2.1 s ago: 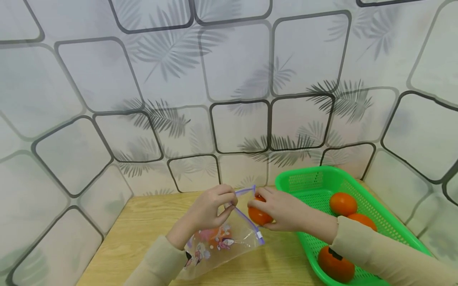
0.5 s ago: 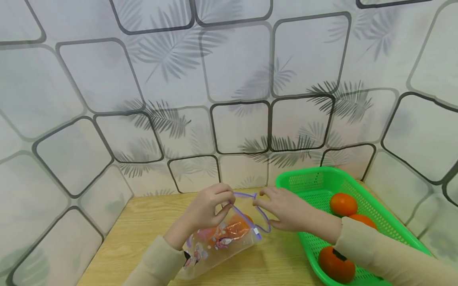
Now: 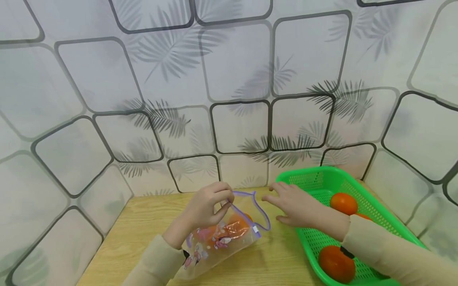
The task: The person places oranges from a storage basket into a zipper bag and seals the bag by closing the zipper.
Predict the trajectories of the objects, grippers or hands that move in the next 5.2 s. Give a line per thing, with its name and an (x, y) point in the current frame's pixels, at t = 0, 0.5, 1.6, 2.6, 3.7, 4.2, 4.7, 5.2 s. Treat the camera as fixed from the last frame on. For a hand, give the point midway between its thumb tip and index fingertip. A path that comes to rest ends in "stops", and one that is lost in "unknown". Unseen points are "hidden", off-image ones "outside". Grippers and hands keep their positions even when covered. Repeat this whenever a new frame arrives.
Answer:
right hand: (269, 208) (281, 205) (305, 198) (321, 198) (331, 202) unknown

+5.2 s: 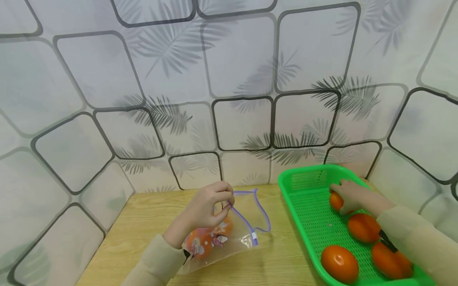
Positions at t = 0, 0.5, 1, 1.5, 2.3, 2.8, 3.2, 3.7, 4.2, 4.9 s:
orange: (343, 201) (342, 200) (338, 199) (336, 199) (329, 199) (324, 200) (319, 200) (315, 202) (311, 204) (303, 205)
right hand: (338, 202) (336, 201) (332, 201) (330, 200) (322, 201) (316, 201) (313, 203) (308, 205) (304, 206) (297, 207)

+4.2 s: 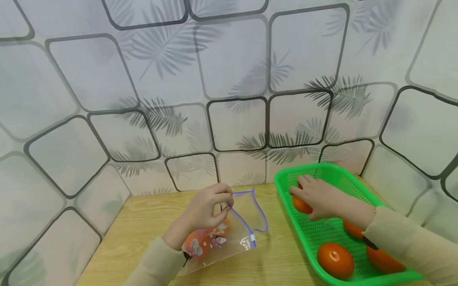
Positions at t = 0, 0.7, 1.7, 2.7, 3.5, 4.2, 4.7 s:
orange: (306, 202) (298, 203) (286, 205) (269, 208) (260, 212) (258, 215) (255, 218)
right hand: (299, 204) (292, 205) (281, 207) (263, 211) (256, 215) (254, 218) (250, 222)

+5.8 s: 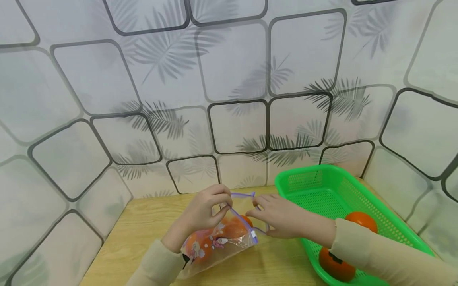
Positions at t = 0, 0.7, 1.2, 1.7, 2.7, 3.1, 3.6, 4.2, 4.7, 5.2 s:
right hand: (257, 223) (266, 224) (274, 223) (281, 221) (295, 219) (299, 219) (307, 220) (319, 221) (327, 221) (337, 220)

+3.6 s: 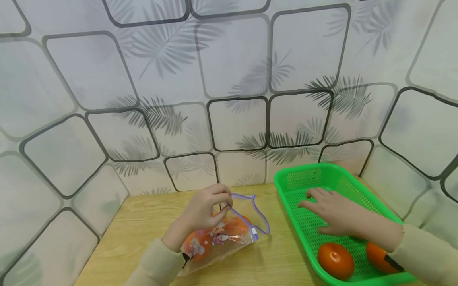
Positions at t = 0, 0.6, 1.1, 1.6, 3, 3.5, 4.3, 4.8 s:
orange: (359, 225) (359, 225) (359, 225) (359, 225) (359, 225) (357, 223) (353, 221) (351, 218)
right hand: (307, 219) (318, 220) (327, 220) (336, 219) (350, 224) unknown

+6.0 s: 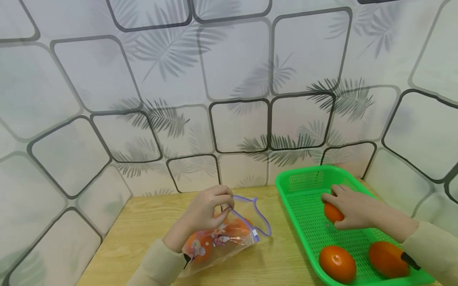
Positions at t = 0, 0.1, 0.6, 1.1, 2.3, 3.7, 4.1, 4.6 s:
orange: (339, 212) (337, 211) (330, 209) (322, 208) (304, 207) (282, 208) (276, 209) (269, 211)
right hand: (328, 213) (326, 213) (319, 211) (312, 208) (296, 207) (275, 208) (270, 210) (263, 214)

